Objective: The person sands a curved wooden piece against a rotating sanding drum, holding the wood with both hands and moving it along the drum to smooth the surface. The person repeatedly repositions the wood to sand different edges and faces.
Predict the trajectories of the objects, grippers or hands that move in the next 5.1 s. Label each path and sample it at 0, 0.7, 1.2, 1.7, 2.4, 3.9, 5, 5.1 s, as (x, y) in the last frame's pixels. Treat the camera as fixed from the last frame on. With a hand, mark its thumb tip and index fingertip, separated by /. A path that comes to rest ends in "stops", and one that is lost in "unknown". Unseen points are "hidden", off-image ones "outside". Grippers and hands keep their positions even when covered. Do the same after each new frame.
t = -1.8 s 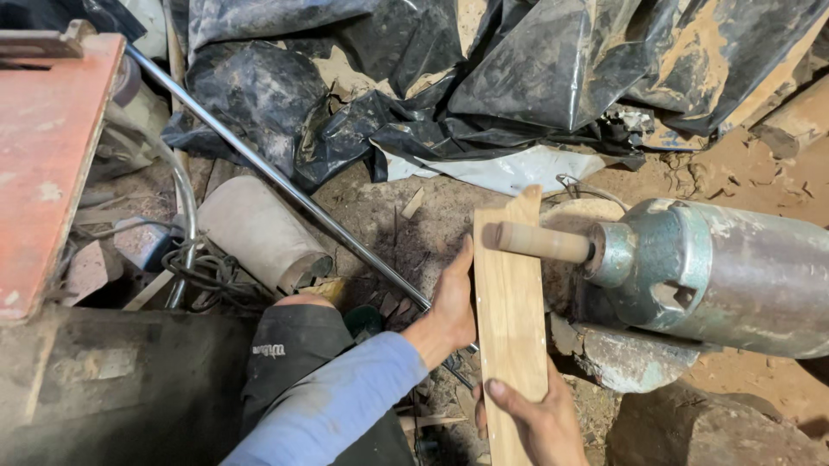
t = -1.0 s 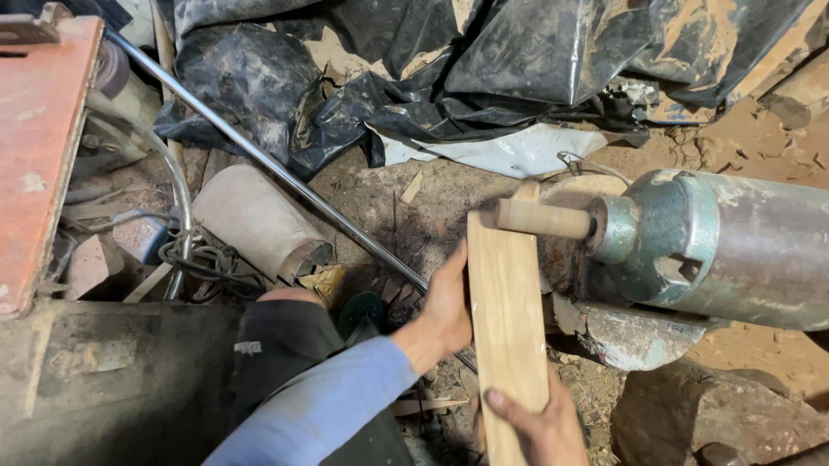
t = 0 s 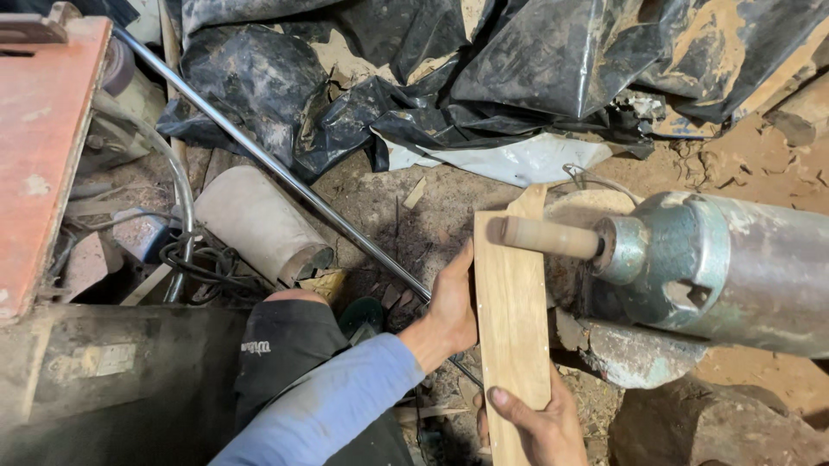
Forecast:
curved wooden piece: (514, 347) (505, 264) (508, 327) (517, 326) (437, 249) (515, 283) (513, 381) (510, 392)
left hand: (471, 236)/(523, 247) (464, 155)/(511, 159) (466, 217)/(509, 221) (476, 223)/(515, 231) (405, 202)/(398, 193) (484, 198)/(529, 207) (483, 270)/(536, 272) (478, 284)/(529, 282)
right hand: (495, 388)/(506, 350) (485, 294)/(491, 274) (485, 366)/(498, 334) (494, 371)/(504, 341) (501, 339)/(535, 312) (507, 312)/(509, 277) (506, 427)/(520, 371) (503, 432)/(517, 380)

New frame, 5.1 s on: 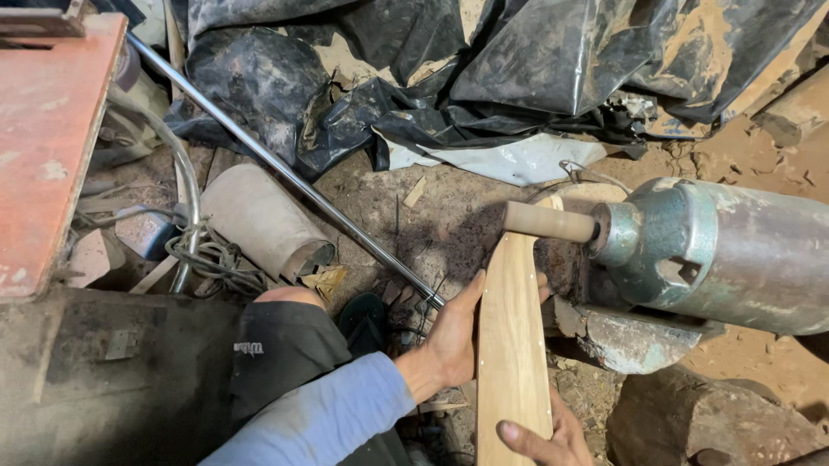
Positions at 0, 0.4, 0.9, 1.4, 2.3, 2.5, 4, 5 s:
curved wooden piece: (513, 375) (517, 376) (531, 265) (534, 267) (531, 244) (530, 244) (483, 336) (504, 253)
left hand: (481, 269)/(530, 268) (484, 268)/(539, 271) (500, 190)/(533, 194) (499, 194)/(535, 201) (500, 169)/(533, 173) (497, 169)/(532, 178) (444, 258)/(460, 250) (486, 142)/(522, 148)
right hand: (506, 415)/(519, 368) (510, 425)/(523, 370) (524, 296)/(525, 266) (528, 305)/(532, 275) (524, 274)/(523, 249) (523, 272)/(525, 246) (498, 380)/(505, 330) (492, 248)/(480, 232)

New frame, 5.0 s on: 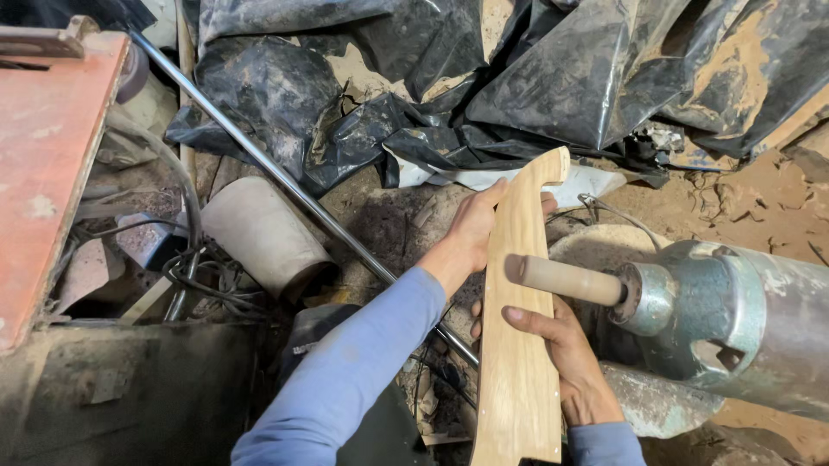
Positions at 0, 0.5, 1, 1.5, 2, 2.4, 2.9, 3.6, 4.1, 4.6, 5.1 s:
curved wooden piece: (518, 308) (521, 374) (529, 326) (521, 386) (499, 411) (505, 411) (507, 411) (474, 367) (485, 353) (490, 375) (522, 320)
left hand: (503, 179)/(542, 186) (500, 241)/(539, 246) (510, 192)/(560, 208) (502, 253)/(535, 270) (462, 292)/(483, 275) (475, 314)/(505, 298) (464, 313)/(504, 304) (392, 262)/(417, 230) (411, 247)/(428, 255) (448, 249)/(446, 235) (479, 225)/(509, 228)
right hand: (506, 313)/(493, 286) (506, 399)/(501, 357) (515, 336)/(505, 311) (510, 417)/(498, 381) (495, 426)/(501, 407) (509, 445)/(506, 409) (518, 439)/(504, 410) outside/(543, 402) (538, 420)/(518, 411) (489, 427)/(492, 375) (518, 367)/(511, 322)

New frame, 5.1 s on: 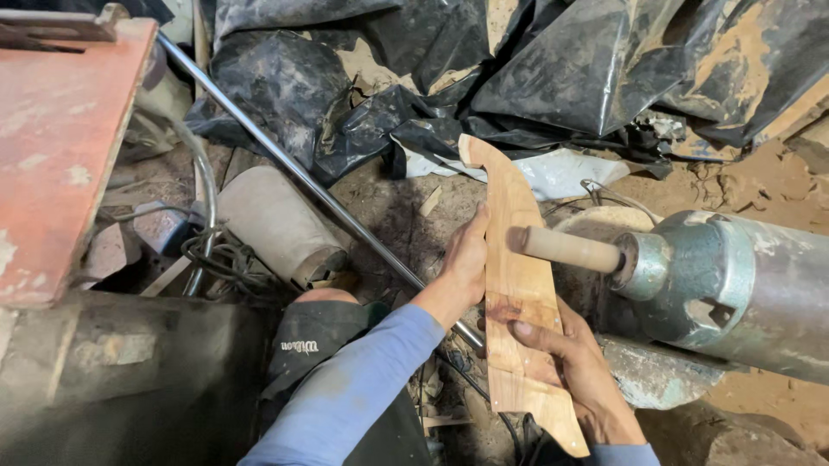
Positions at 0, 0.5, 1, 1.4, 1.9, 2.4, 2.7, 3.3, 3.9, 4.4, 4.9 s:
curved wooden piece: (522, 291) (529, 258) (529, 303) (530, 263) (537, 277) (533, 284) (525, 289) (526, 375) (521, 368) (525, 401) (522, 351)
left hand: (482, 206)/(511, 210) (497, 173)/(533, 184) (496, 215)/(524, 225) (500, 178)/(523, 188) (505, 192)/(528, 201) (499, 207)/(529, 216) (501, 166)/(533, 164) (515, 262)/(538, 262) (522, 266)/(538, 253) (533, 293)/(557, 280) (524, 256)/(532, 241)
right hand: (518, 328)/(512, 292) (525, 283)/(514, 260) (528, 353)/(524, 315) (525, 291)/(518, 262) (532, 312)/(528, 282) (531, 332)/(525, 293) (519, 339)/(518, 304) (500, 435)/(519, 379) (489, 429)/(510, 374) (485, 435)/(508, 383) (498, 428)/(515, 381)

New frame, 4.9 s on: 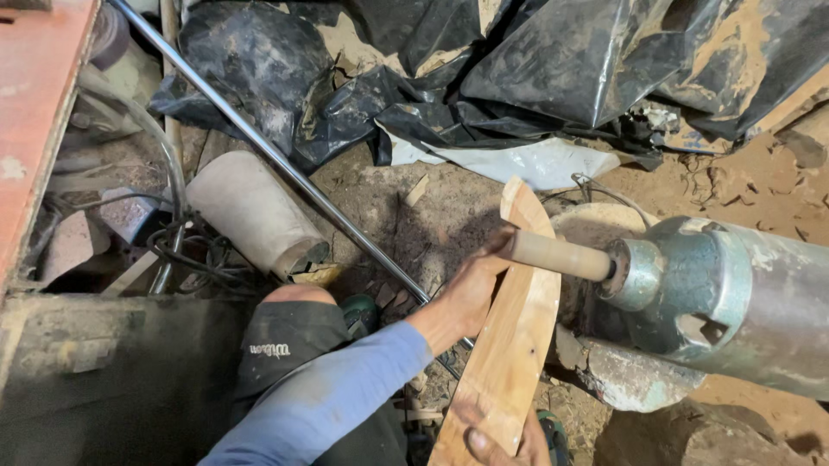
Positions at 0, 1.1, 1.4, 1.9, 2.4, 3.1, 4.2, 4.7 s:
curved wooden piece: (508, 356) (514, 368) (518, 346) (534, 296) (540, 267) (531, 353) (534, 312) (531, 378)
left hand: (513, 257)/(522, 241) (518, 262)/(530, 239) (499, 233)/(539, 247) (513, 199)/(562, 200) (515, 172)/(566, 171) (507, 261)/(543, 272) (514, 230)/(544, 231) (520, 283)/(565, 300)
right hand: (482, 435)/(501, 383) (482, 435)/(497, 380) (514, 403)/(517, 356) (534, 340)/(525, 315) (539, 302)/(527, 282) (528, 398)/(530, 363) (532, 360)/(528, 325) (523, 420)/(525, 374)

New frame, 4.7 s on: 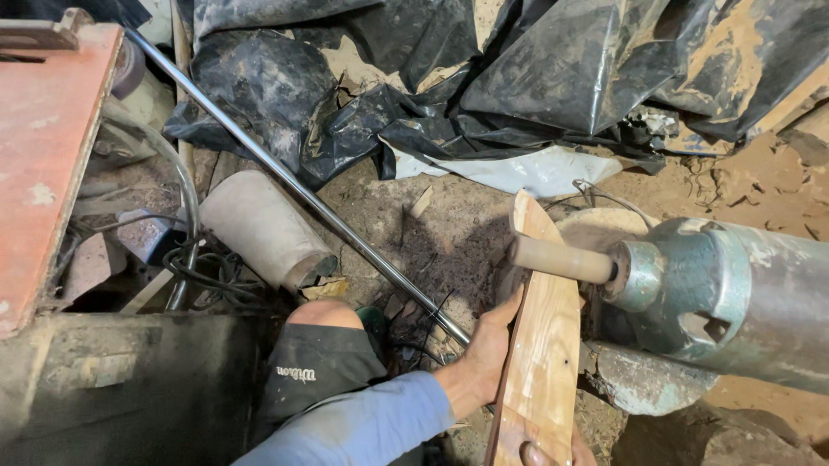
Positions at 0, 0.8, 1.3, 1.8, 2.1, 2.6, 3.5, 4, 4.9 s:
curved wooden piece: (540, 382) (536, 392) (526, 422) (518, 418) (518, 402) (518, 401) (525, 428) (521, 417) (547, 446)
left hand: (525, 287)/(570, 302) (521, 299)/(571, 308) (522, 300)/(588, 328) (528, 318)/(576, 353) (524, 296)/(566, 332) (529, 298)/(570, 334) (528, 332)/(569, 369) (525, 316)/(568, 352) (528, 386)/(582, 397)
right hand: (533, 424)/(535, 378) (531, 414)/(527, 378) (541, 415)/(529, 385) (571, 336)/(561, 308) (553, 306)/(542, 281) (558, 311)/(550, 284) (561, 347)/(553, 318) (558, 329)/(549, 305) (577, 418)/(571, 369)

